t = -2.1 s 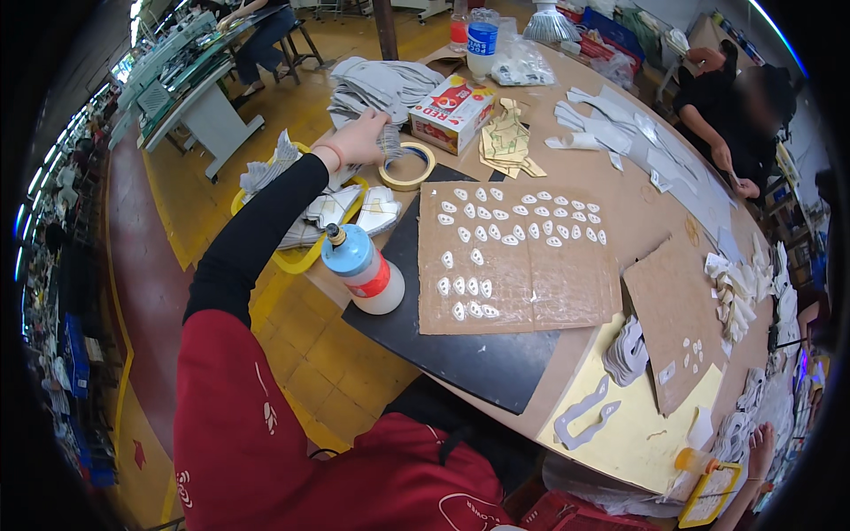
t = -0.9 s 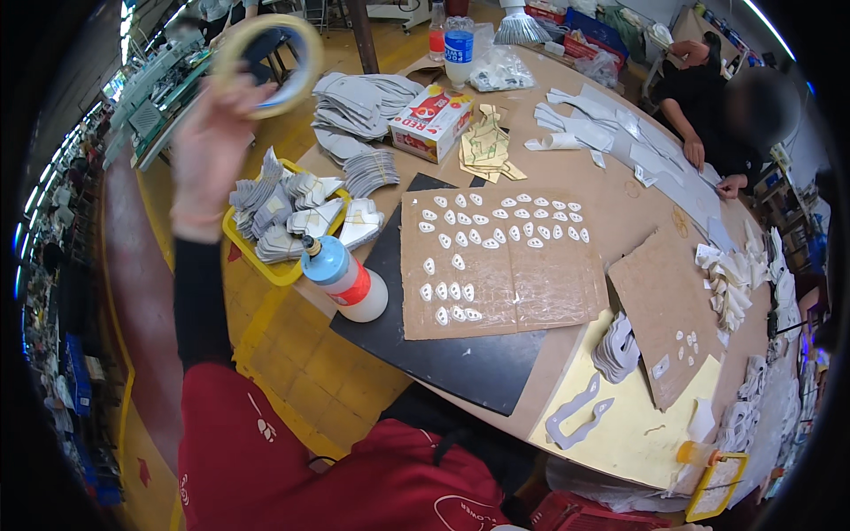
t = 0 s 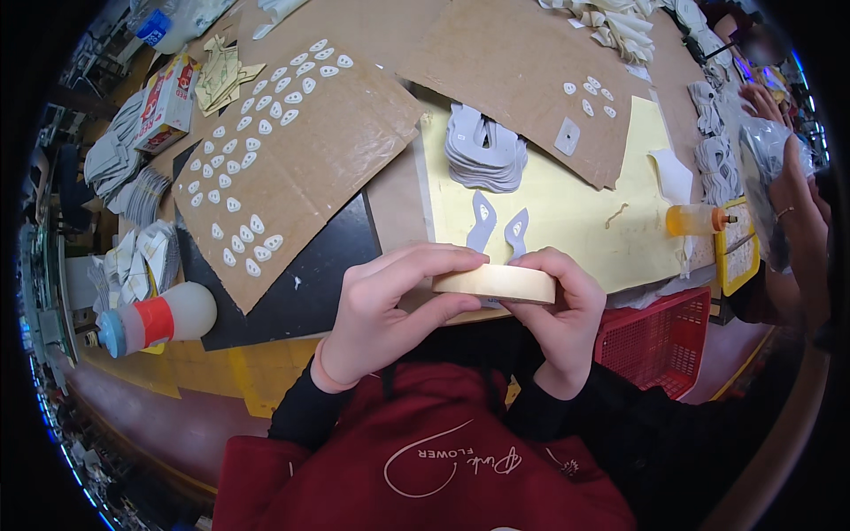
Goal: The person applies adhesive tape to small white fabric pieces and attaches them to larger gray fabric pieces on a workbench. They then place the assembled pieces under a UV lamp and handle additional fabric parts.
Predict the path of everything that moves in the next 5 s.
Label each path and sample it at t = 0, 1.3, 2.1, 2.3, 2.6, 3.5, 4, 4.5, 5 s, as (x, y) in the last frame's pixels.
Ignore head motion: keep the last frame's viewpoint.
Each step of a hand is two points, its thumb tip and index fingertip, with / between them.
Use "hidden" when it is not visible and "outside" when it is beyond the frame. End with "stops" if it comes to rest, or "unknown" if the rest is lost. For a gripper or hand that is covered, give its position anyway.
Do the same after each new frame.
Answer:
roll of beige masking tape: (494, 283) (472, 231) (525, 231) (506, 235) (483, 247) (532, 333) (530, 324) stops
left hand: (468, 297)/(471, 257) (450, 271)/(444, 211) (452, 248)/(453, 196) (459, 248)/(456, 196) (477, 254)/(486, 192) (495, 318)/(501, 319) (499, 309)/(501, 302) (490, 316)/(484, 302) (496, 327)/(510, 297)
right hand: (497, 298)/(507, 265) (525, 246)/(515, 198) (584, 225)/(533, 192) (557, 230)/(519, 199) (484, 294)/(520, 213) (546, 305)/(541, 266) (544, 301)/(537, 264) stops

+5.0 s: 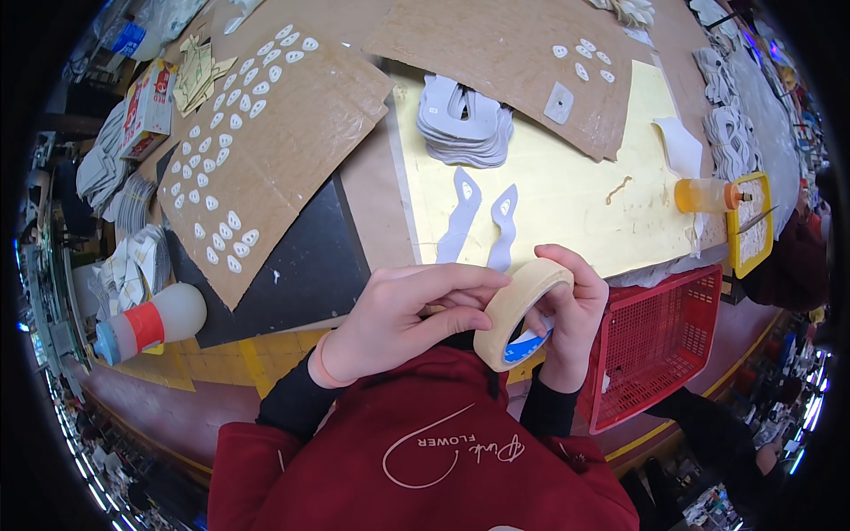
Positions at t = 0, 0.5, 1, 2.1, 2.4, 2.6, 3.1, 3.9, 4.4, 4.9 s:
roll of beige masking tape: (523, 315) (524, 321) (539, 309) (545, 278) (540, 284) (534, 287) (480, 218) (560, 252) (543, 260) (599, 254)
left hand: (479, 321)/(495, 288) (484, 328)/(492, 303) (501, 319)/(512, 297) (504, 277)/(505, 256) (488, 281)/(511, 222) (489, 276)/(503, 257) (439, 205)/(449, 201) (525, 269)/(530, 235) (543, 283)/(548, 274) (467, 282)/(460, 280)
right hand: (540, 283)/(532, 246) (537, 287)/(529, 249) (558, 256)/(549, 236) (563, 230)/(554, 210) (556, 239)/(548, 209) (552, 244)/(547, 214) (475, 278)/(516, 222) (543, 282)/(557, 262) (572, 277)/(562, 258) (665, 279)/(645, 260)

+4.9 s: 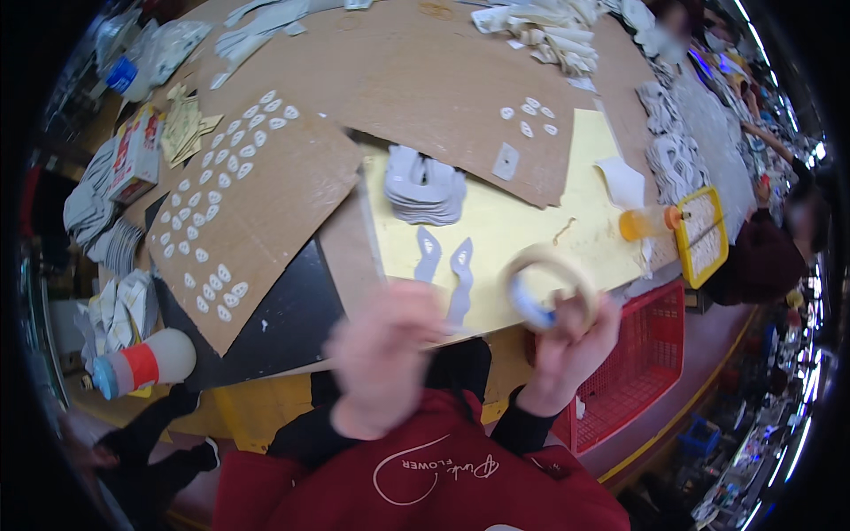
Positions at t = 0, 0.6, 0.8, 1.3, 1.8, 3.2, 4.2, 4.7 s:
roll of beige masking tape: (549, 291) (595, 250) stops
small piece of masking tape: hidden (443, 303) (453, 305) (469, 309) (448, 318) (467, 306) (467, 268) (469, 270)
left hand: (434, 319)/(428, 318) (419, 296)/(422, 257) (421, 307)/(424, 270) (463, 337)/(461, 304) (439, 325)/(444, 307) (454, 313)/(444, 262) (449, 295)/(453, 281) (448, 287)/(449, 276)
right hand: (611, 304)/(590, 291) (476, 310)/(485, 274) (460, 310)/(465, 296) (474, 321)/(477, 304) (459, 330)/(467, 299) (469, 317)/(472, 300) (472, 275)/(476, 271) (471, 275)/(477, 272)

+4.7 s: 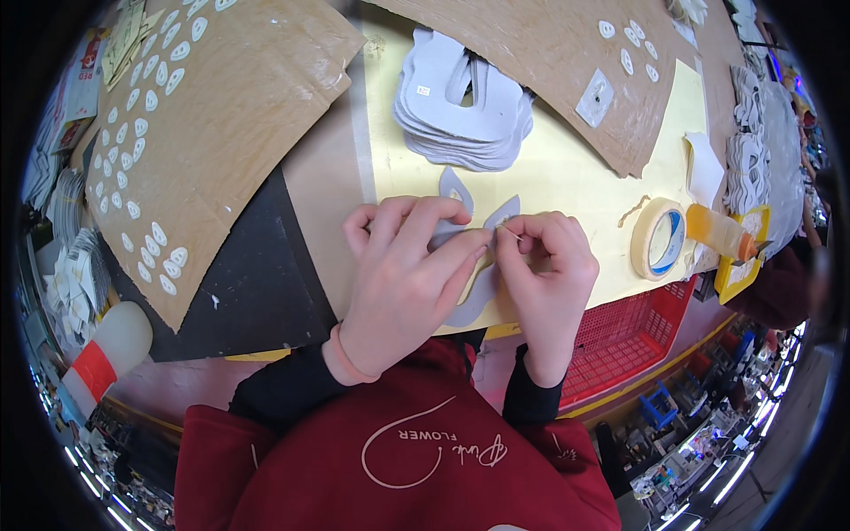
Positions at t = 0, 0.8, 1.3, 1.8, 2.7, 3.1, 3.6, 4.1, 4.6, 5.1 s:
small piece of masking tape: (502, 230) (500, 226) (508, 215) (508, 219) (499, 219) (507, 212) stops
right hand: (503, 236)/(514, 236) (503, 229)/(511, 226) (515, 221)/(518, 219) (517, 221)/(517, 220) (527, 238)/(514, 221) (518, 217)/(516, 209) (516, 222)/(515, 213) (522, 222)/(520, 213) (517, 218)/(514, 211) (518, 221)/(518, 218)

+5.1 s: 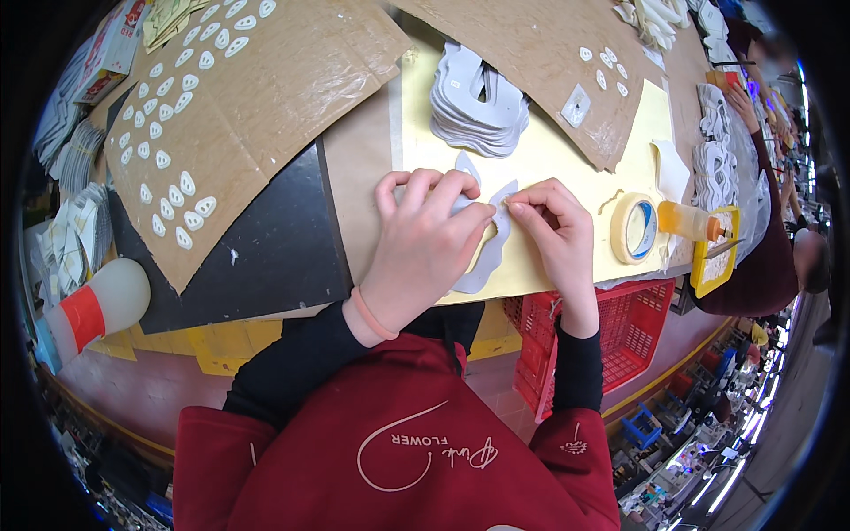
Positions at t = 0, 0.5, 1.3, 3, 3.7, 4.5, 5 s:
small piece of masking tape: (505, 202) (499, 204) (573, 241) (496, 211) (505, 208) (500, 204) (503, 200)
left hand: (480, 226)/(485, 216) (479, 224)/(484, 217) (485, 216)/(515, 194) (464, 243)/(483, 218) stops
right hand: (514, 209)/(513, 207) (509, 209)/(508, 204) (572, 246)/(575, 224) (505, 215)/(507, 214) (515, 216)/(515, 209) (509, 211)/(513, 209) (513, 206)/(510, 203)

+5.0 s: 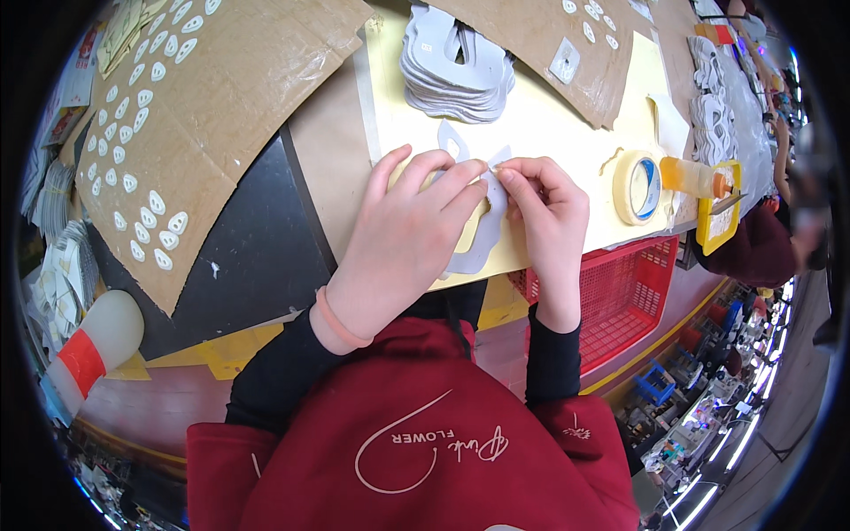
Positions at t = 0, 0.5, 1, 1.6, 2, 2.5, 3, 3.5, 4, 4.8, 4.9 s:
small piece of masking tape: (494, 169) (501, 165) (483, 167) (487, 165) (494, 161) (481, 169) (477, 167) (489, 160) (495, 151) (480, 164) (479, 167)
right hand: (506, 174)/(502, 171) (510, 168)/(507, 158) (492, 172)/(494, 167) (499, 168)/(494, 165) (504, 161)/(495, 161) (495, 169)/(492, 163) (491, 167)/(487, 160) (500, 161)/(492, 157) (502, 156)/(492, 155) (494, 162)/(490, 160) (491, 163)/(487, 160)

